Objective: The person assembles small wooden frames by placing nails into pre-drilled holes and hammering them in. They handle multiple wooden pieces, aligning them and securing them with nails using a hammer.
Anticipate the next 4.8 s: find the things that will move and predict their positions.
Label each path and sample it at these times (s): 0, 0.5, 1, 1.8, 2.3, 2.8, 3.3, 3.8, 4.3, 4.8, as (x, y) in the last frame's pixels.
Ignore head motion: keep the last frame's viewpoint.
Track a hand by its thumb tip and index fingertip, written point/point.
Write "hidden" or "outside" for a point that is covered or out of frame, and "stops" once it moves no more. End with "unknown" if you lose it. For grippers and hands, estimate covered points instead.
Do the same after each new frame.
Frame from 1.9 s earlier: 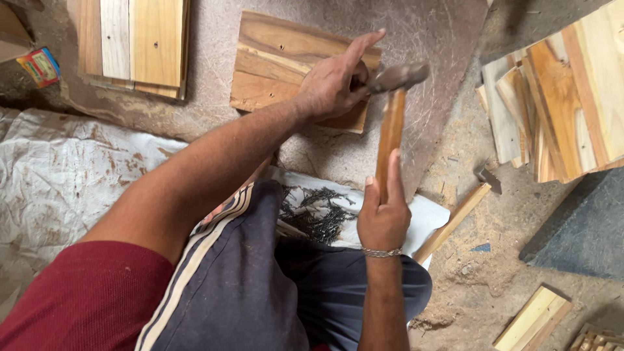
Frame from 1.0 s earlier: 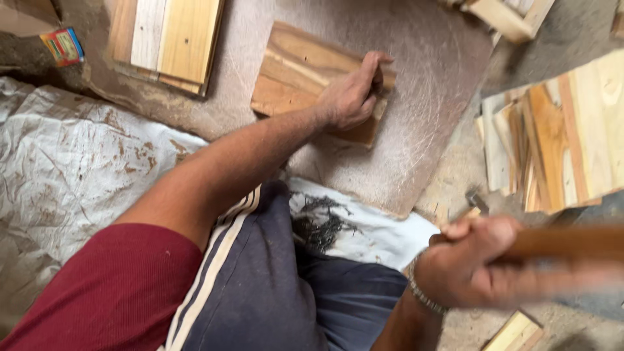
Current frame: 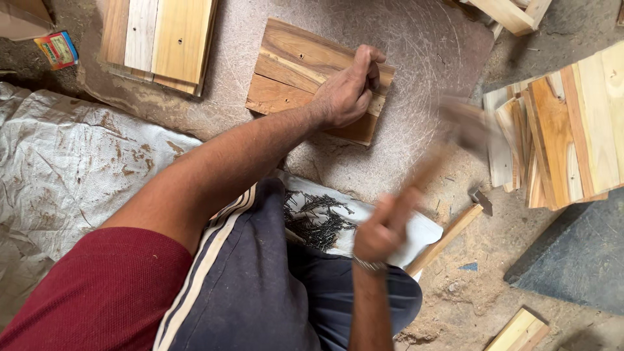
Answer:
ball-peen hammer with brown wooden handle: (429, 168) (392, 194) (394, 192) (388, 196) (388, 196) (388, 196) (388, 196) (393, 194) (402, 193) (401, 178)
left hand: (360, 84)/(378, 59) (363, 101)/(377, 80) (294, 231)/(296, 226) (307, 224)/(315, 219) (329, 179)/(335, 176) (357, 133)/(358, 130) (361, 132)/(367, 123) (357, 121)/(362, 120) (365, 131)/(376, 119) (366, 129)/(389, 80)
right hand: (395, 199)/(423, 185) (369, 217)/(395, 202) (365, 208)/(387, 196) (364, 174)/(379, 163) (388, 104)/(397, 90) (382, 79)/(393, 68) (353, 149)/(362, 139) (352, 227)/(376, 223) (369, 223)/(392, 208) (370, 230)/(398, 209)

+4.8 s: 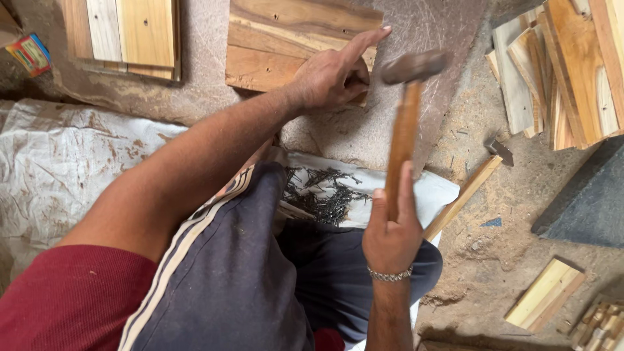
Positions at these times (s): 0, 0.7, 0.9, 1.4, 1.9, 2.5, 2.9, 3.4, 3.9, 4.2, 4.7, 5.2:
ball-peen hammer with brown wooden handle: (404, 132) (546, 170) (396, 143) (591, 316) (405, 157) (384, 166) (385, 167) (385, 168) (385, 168) (384, 166) (425, 156) (275, 66)
wooden frame with brown slat panel: (300, 49) (300, 49) (300, 49) (300, 49) (300, 49) (313, 47) (311, 45) (315, 64) (313, 72) (319, 57) (319, 63) (323, 50)
left hand: (364, 88)/(381, 27) (353, 74)/(375, 19) (359, 70)/(376, 21) (365, 58)/(376, 27) (371, 48)/(376, 25) outside (267, 12)/outside (270, 53)/(258, 21) (268, 72)/(255, 40) (286, 15)/(282, 7) (307, 59)/(287, 9) (317, 53)/(296, 3)
right hand: (381, 195)/(408, 169) (431, 214)/(482, 208) (379, 186)/(408, 170) (482, 223)/(552, 234) (378, 192)/(415, 172) (369, 190)/(395, 174) (369, 189)/(393, 175) (368, 189)/(391, 175) (366, 189)/(390, 176) (378, 184)/(376, 173) (398, 201)/(437, 170) (330, 140)/(341, 81)

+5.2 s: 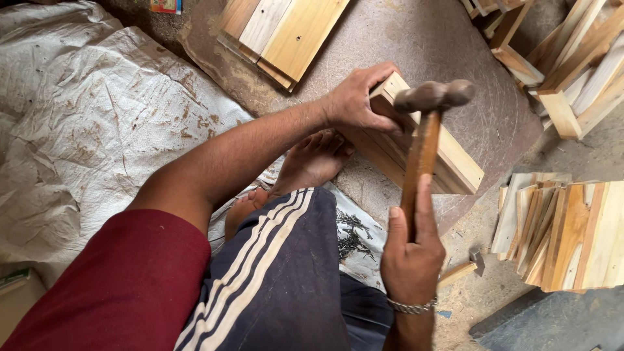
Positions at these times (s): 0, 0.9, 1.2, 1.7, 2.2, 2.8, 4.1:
ball-peen hammer with brown wooden handle: (422, 158) (425, 168) (418, 164) (421, 162) (400, 181) (497, 266) (499, 263)
wooden frame with brown slat panel: (414, 138) (409, 138) (408, 138) (414, 135) (415, 145) (410, 152) (411, 150)
left hand: (399, 132)/(402, 89) (394, 129)/(395, 86) (394, 128)/(396, 85) (394, 129)/(397, 85) (386, 129)/(387, 90) (377, 146)/(376, 103) (375, 144)/(377, 104)
right hand: (398, 211)/(430, 175) (399, 221)/(431, 195) (394, 217)/(427, 186) (388, 219)/(420, 189) (375, 234)/(403, 206) (421, 299)/(459, 285) (399, 273)/(449, 269)

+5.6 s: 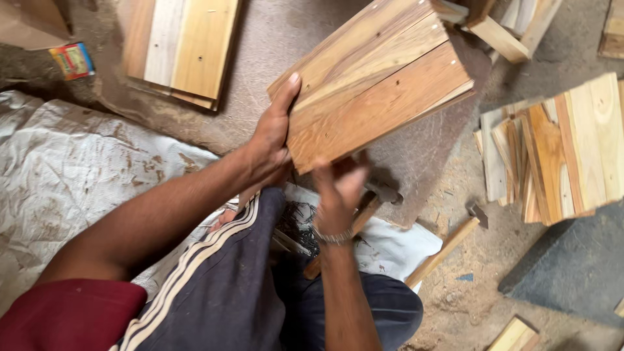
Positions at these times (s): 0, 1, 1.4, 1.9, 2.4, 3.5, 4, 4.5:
wooden frame with brown slat panel: (371, 83) (345, 87) (306, 118) (315, 116) (300, 120) (299, 118) (297, 113) (303, 117)
left hand: (295, 78)/(317, 90) (323, 110)/(276, 17) (333, 175)/(335, 120) (345, 141)/(333, 99) (335, 129)/(318, 95) (321, 120)/(315, 85) (319, 112)/(307, 78) unknown
right hand: (318, 164)/(359, 139) (351, 169)/(383, 126) (350, 178)/(362, 120) (364, 134)/(350, 134) (352, 123)/(340, 135) (309, 169)/(334, 167) (325, 158)/(343, 152) (331, 146)/(347, 115)

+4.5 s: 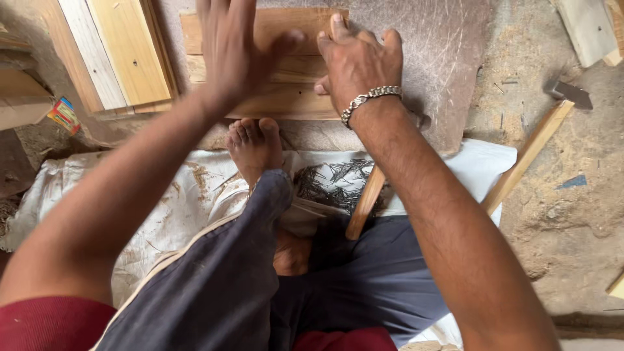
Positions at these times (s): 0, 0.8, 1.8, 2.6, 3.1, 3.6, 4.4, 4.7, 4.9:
ball-peen hammer with brown wooden handle: (372, 187) (372, 187) (372, 187) (372, 187) (394, 138) (367, 30) (361, 44) outside outside
right hand: (323, 84)/(325, 36) (329, 64)/(334, 34) (334, 67)/(344, 29) (385, 147)/(417, 140) (379, 167)/(401, 142) (372, 89)/(412, 36) (368, 85)/(410, 42) (483, 28)/outside (449, 54)/(491, 21)

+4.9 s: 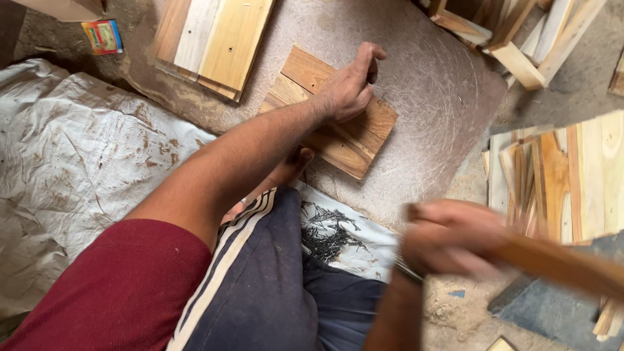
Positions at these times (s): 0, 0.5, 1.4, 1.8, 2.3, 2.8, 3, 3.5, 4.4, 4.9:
ball-peen hammer with brown wooden handle: (565, 265) (407, 200) (381, 225) (364, 236) (364, 236) (375, 228) (379, 230) (367, 177) (342, 94) (331, 90)
left hand: (362, 84)/(381, 54) (368, 86)/(381, 60) (307, 182)/(312, 150) (310, 179)/(310, 152) (310, 73)/(312, 72) (320, 53)/(321, 50) (321, 53)/(320, 51) (320, 59)/(325, 44) (321, 60)/(308, 6) (301, 55)/(302, 7)
right hand: (464, 190)/(486, 184) (383, 209)/(387, 208) (370, 232)/(381, 235) (353, 86)/(353, 74) (331, 74)/(338, 60) (360, 233)/(365, 233) (373, 244)/(364, 229) (350, 215)/(381, 193) (342, 143)/(362, 107) (337, 135)/(352, 102)

